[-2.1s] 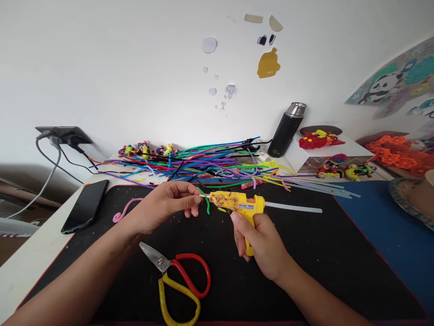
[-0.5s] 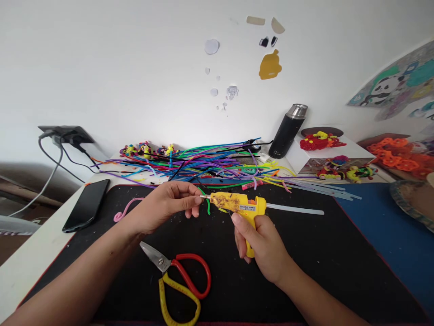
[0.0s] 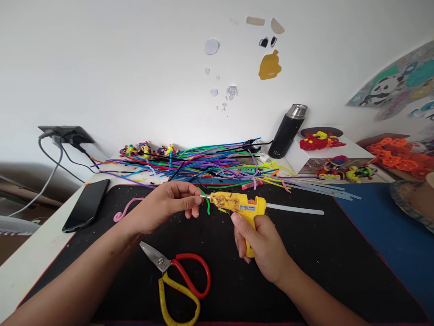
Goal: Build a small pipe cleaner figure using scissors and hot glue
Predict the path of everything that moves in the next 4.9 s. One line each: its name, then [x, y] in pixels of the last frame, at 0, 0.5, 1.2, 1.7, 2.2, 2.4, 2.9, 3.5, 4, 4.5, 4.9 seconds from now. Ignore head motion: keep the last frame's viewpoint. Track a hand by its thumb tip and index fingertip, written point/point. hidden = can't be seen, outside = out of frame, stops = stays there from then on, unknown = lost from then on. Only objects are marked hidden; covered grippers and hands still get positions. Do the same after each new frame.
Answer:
yellow hot glue gun: [244, 208] [244, 208] [246, 206] [247, 202] [245, 203] [244, 202] [242, 199] [242, 197] [237, 197] [237, 201] [232, 195]
right hand: [231, 213]/[243, 258] [231, 212]/[243, 257] [233, 209]/[243, 253] [234, 206]/[238, 235] [233, 205]/[238, 237] [233, 204]/[236, 231] [232, 202]/[235, 232] [232, 200]/[234, 228] [231, 195]/[227, 213] [243, 212]/[254, 222] [203, 214]/[204, 201]

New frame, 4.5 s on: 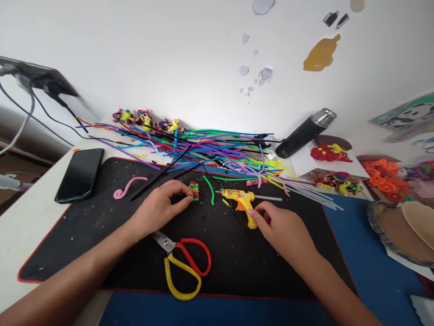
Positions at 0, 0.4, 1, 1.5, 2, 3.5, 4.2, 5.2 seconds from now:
left hand: [194, 197]/[192, 200] [191, 198]/[190, 200] [188, 193]/[186, 197] [185, 198]/[182, 204] [184, 197]/[183, 202] [188, 195]/[186, 200] stops
right hand: [248, 211]/[255, 220] [209, 206]/[210, 192] [197, 199]/[196, 185] [197, 198]/[199, 187] [198, 197]/[198, 188] [199, 196]/[199, 189] [195, 199]/[200, 188] [195, 199]/[199, 188]

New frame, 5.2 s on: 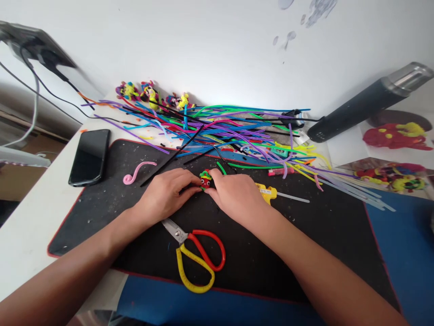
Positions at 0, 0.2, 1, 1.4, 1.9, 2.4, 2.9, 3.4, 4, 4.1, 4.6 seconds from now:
left hand: [200, 187]/[201, 188] [200, 187]/[200, 187] [194, 186]/[193, 184] [188, 186]/[187, 186] [186, 188]/[187, 187] [185, 187]/[187, 188] [184, 187]/[187, 185] [199, 188]/[203, 168] [206, 189]/[213, 172] stops
right hand: [208, 189]/[212, 176] [209, 189]/[212, 176] [208, 190]/[211, 175] [209, 189]/[211, 174] [210, 189]/[211, 172] [210, 191]/[208, 170] [212, 204]/[212, 205] [226, 235]/[221, 238] [221, 236]/[218, 237] stops

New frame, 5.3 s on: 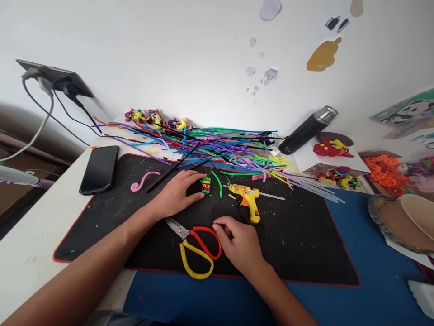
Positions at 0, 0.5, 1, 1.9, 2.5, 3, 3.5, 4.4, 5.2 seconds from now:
left hand: [205, 193]/[208, 178] [202, 189]/[207, 177] [203, 191]/[208, 177] [212, 207]/[212, 209] [215, 209]/[212, 212] [216, 218]/[214, 221] [216, 222]/[220, 222] [228, 244]/[221, 243] [244, 234]/[242, 235]
right hand: [217, 225]/[214, 225] [208, 210]/[211, 193] [207, 211]/[209, 194] [222, 230]/[217, 233] [222, 227]/[218, 229] [219, 225]/[217, 229] [223, 227]/[222, 233] [226, 243]/[224, 250] [257, 211]/[255, 213]

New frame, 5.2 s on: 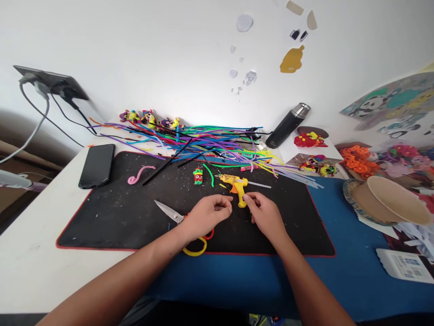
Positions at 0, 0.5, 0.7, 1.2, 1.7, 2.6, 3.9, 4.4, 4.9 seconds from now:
yellow hot glue gun: [238, 185] [238, 184] [244, 182] [252, 188] [251, 186] [233, 195] stops
left hand: [232, 213]/[230, 214] [241, 211]/[240, 211] [247, 212]/[244, 214] [250, 226]/[247, 229] [215, 196]/[212, 202] [203, 184]/[202, 189] stops
right hand: [244, 195]/[244, 199] [239, 191]/[243, 198] [243, 190]/[247, 198] [245, 196]/[244, 201] [246, 191]/[236, 192] [230, 203]/[228, 215] [229, 202]/[235, 223] stops

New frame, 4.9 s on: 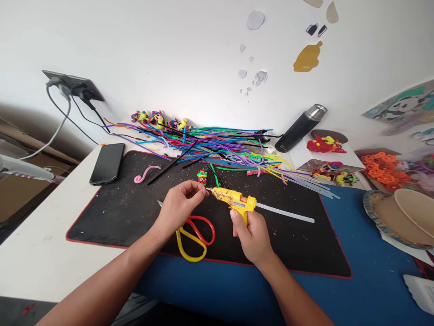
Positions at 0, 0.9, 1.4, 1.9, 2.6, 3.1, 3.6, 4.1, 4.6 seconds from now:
yellow hot glue gun: [237, 203] [238, 203] [238, 203] [238, 204] [239, 204] [253, 196] [255, 189] stops
left hand: [208, 189]/[206, 195] [208, 190]/[206, 195] [209, 190]/[206, 196] [209, 190]/[206, 195] [208, 191]/[206, 196] [208, 194]/[203, 199] [209, 191]/[204, 197] [215, 200]/[210, 203] [213, 208]/[208, 211]
right hand: [232, 210]/[238, 232] [233, 211]/[238, 232] [233, 212]/[238, 233] [233, 212]/[239, 233] [233, 212]/[239, 232] [249, 198]/[239, 205] [253, 189]/[251, 203] [233, 206]/[229, 216] [213, 210]/[212, 215]

